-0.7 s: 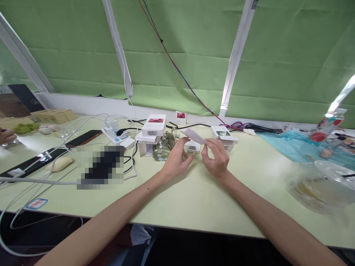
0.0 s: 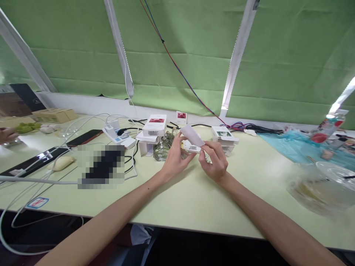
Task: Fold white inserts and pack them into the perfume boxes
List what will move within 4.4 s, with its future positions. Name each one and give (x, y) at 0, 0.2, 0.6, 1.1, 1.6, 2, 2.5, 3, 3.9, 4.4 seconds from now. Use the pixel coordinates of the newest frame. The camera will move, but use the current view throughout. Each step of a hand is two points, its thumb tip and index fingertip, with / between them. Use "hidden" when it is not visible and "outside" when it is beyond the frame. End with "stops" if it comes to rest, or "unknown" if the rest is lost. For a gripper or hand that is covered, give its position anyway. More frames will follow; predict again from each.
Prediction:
white folded paper insert: (192, 137) (192, 137) (191, 138) (191, 140) (190, 142) (185, 140) (183, 138) (184, 139) (188, 141) (189, 145)
left hand: (195, 153)/(189, 139) (195, 152)/(188, 141) (197, 154)/(189, 143) (197, 157)/(185, 145) (195, 158)/(183, 144) (195, 150)/(179, 141) (194, 149)/(178, 140) (194, 150)/(178, 140) (196, 152)/(183, 143) (197, 150)/(186, 144)
right hand: (203, 151)/(200, 149) (202, 151)/(199, 150) (202, 154)/(199, 152) (200, 157)/(195, 155) (196, 160)/(194, 155) (202, 154)/(203, 148) (194, 158)/(190, 159) (196, 156)/(193, 155) (201, 153)/(199, 155) (201, 147)/(199, 141)

